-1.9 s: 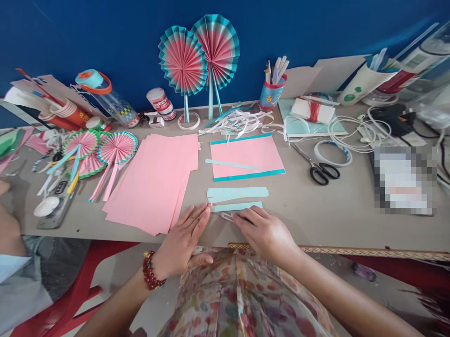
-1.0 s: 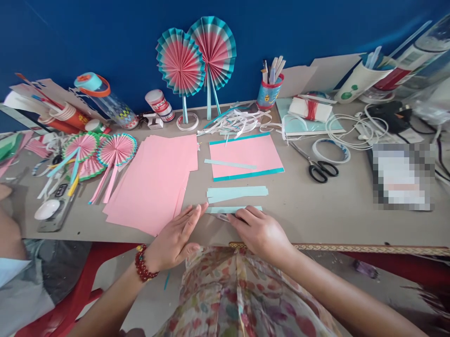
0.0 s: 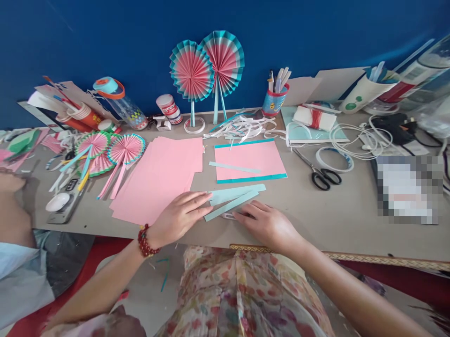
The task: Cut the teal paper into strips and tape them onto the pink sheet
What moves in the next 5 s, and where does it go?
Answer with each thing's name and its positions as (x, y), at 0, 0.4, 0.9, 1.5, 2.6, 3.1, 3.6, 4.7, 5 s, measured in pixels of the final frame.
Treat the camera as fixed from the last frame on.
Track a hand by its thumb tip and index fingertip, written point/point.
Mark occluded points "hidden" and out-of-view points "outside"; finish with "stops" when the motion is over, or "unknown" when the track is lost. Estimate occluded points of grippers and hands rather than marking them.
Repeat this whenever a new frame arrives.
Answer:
craft knife: (231, 216) (230, 217) (229, 220) (229, 222) (274, 210) (284, 203) (290, 201) (298, 200) (289, 201)
light teal paper strip: (231, 205) (233, 204) (233, 205) (233, 204) (234, 199) (239, 196) (240, 192) stops
light teal paper strip: (236, 196) (236, 196) (236, 196) (236, 196) (249, 186) (257, 185) (268, 186) (265, 196) (259, 215)
light teal paper strip: (237, 190) (237, 190) (237, 190) (237, 190) (242, 183) (245, 183) (246, 183) (245, 182) (238, 184)
left hand: (200, 217)/(218, 207) (209, 220)/(225, 211) (207, 215)/(226, 210) (206, 213)/(226, 210) (217, 199)/(215, 204) (234, 208)/(226, 200) (231, 202)/(231, 208) (237, 192)/(244, 195) (236, 210)/(241, 213)
right hand: (244, 219)/(236, 216) (243, 221)/(236, 218) (242, 222)/(234, 220) (241, 224)/(234, 222) (292, 222)/(280, 211) (300, 217)/(290, 206) (304, 217)/(297, 205) (310, 213)/(303, 203) (304, 215)/(295, 205)

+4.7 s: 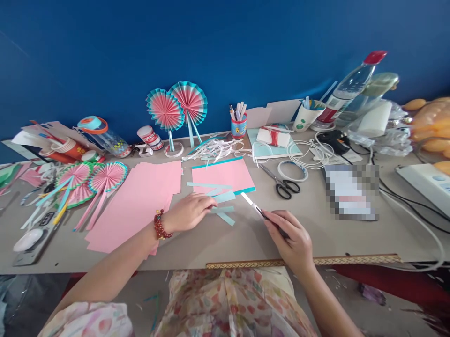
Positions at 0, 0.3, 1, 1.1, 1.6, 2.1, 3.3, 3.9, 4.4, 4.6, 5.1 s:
craft knife: (259, 211) (252, 213) (249, 236) (248, 237) (248, 236) (248, 237) (238, 237) (234, 238) (227, 237) stops
light teal paper strip: (217, 211) (214, 230) (217, 230) (216, 229) (206, 228) (206, 229) (205, 228) (206, 229) (205, 228) (211, 229) (212, 229)
left hand: (210, 209)/(216, 211) (209, 226)/(215, 229) (213, 230)/(216, 231) (213, 229)/(215, 231) (225, 273)/(228, 226) (225, 273)/(229, 227) (223, 275)/(224, 224) (216, 274)/(219, 223) (215, 275)/(219, 223) (210, 271)/(214, 222) (206, 273)/(211, 224)
right hand: (270, 222)/(262, 213) (265, 225)/(256, 216) (267, 245)/(255, 237) (266, 245)/(254, 238) (265, 242)/(253, 236) (265, 242)/(252, 237) (252, 243)/(242, 238) (249, 243)/(239, 239) (240, 243)/(231, 238) stops

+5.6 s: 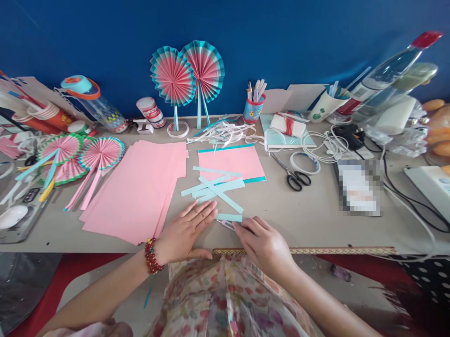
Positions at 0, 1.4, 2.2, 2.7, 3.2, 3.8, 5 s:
craft knife: (229, 225) (229, 212) (223, 212) (222, 213) (221, 213) (218, 212) (216, 213)
light teal paper strip: (219, 216) (220, 204) stops
left hand: (214, 259)/(219, 210) (217, 246)/(218, 200) (201, 250)/(208, 207) (199, 255)/(207, 206) (194, 249)/(203, 204) (184, 242)/(193, 207) (182, 224)/(191, 202)
right hand: (243, 232)/(234, 225) (243, 216)/(234, 213) (237, 216)/(230, 215) (234, 217)/(227, 216) (234, 216)/(226, 215) (232, 216)/(223, 213) (228, 215)/(220, 214)

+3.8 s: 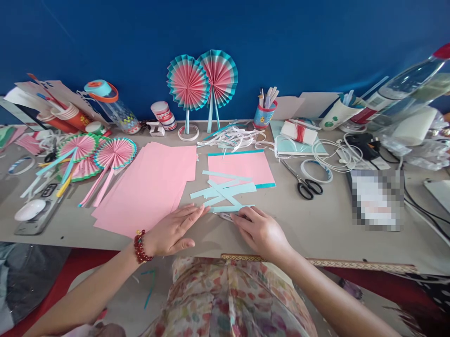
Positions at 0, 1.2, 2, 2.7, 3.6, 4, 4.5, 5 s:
craft knife: (227, 216) (224, 217) (223, 219) (223, 219) (220, 220) stops
left hand: (194, 245)/(203, 210) (191, 227)/(201, 205) (191, 232)/(198, 206) (193, 235)/(196, 208) (196, 219)/(209, 200) (202, 217)/(217, 202) stops
right hand: (241, 222)/(232, 218) (237, 220)/(229, 219) (238, 224)/(227, 220) (237, 223)/(228, 221) (232, 224)/(226, 222) stops

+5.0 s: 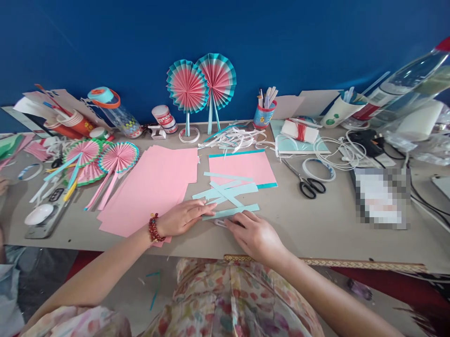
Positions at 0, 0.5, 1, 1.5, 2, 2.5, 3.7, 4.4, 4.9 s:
craft knife: (221, 223) (221, 223) (220, 223) (220, 225) (219, 226) (247, 223) (279, 208) (281, 208) (277, 210)
light teal paper strip: (231, 212) (231, 210) (230, 210) (231, 210) (230, 209) (230, 209) (235, 208) (220, 211) (231, 209)
left hand: (202, 216)/(218, 204) (203, 216)/(219, 207) (204, 220)/(219, 209) (204, 220)/(219, 212) (202, 217)/(219, 206) (210, 225)/(217, 209) (226, 212)/(225, 210) (218, 211)/(221, 214) (222, 214)/(225, 216)
right hand: (234, 227)/(227, 224) (234, 228)/(225, 224) (233, 228)/(223, 223) (233, 230)/(223, 226) (232, 230)/(223, 227) (264, 233)/(251, 224) (292, 221)/(283, 213) (294, 222)/(286, 213) (289, 222)/(281, 214)

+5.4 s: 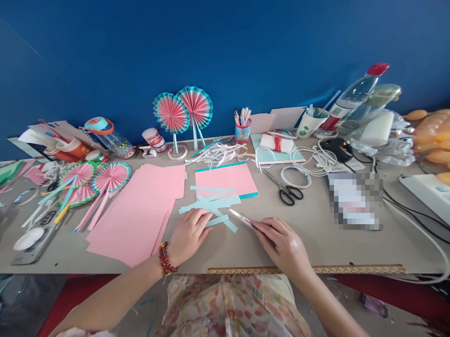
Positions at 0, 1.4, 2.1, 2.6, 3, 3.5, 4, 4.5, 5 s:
craft knife: (247, 222) (240, 232) (239, 233) (241, 234) (241, 235) (236, 235) (235, 234) (234, 235) (230, 235)
light teal paper strip: (212, 222) (214, 226) (207, 225) (201, 224) stops
right hand: (262, 231)/(251, 224) (255, 239)/(245, 234) (255, 239)/(246, 234) (257, 240)/(247, 235) (256, 241)/(246, 236) (251, 241)/(242, 235) (250, 240)/(241, 235) (247, 241)/(238, 236) (244, 241)/(234, 237)

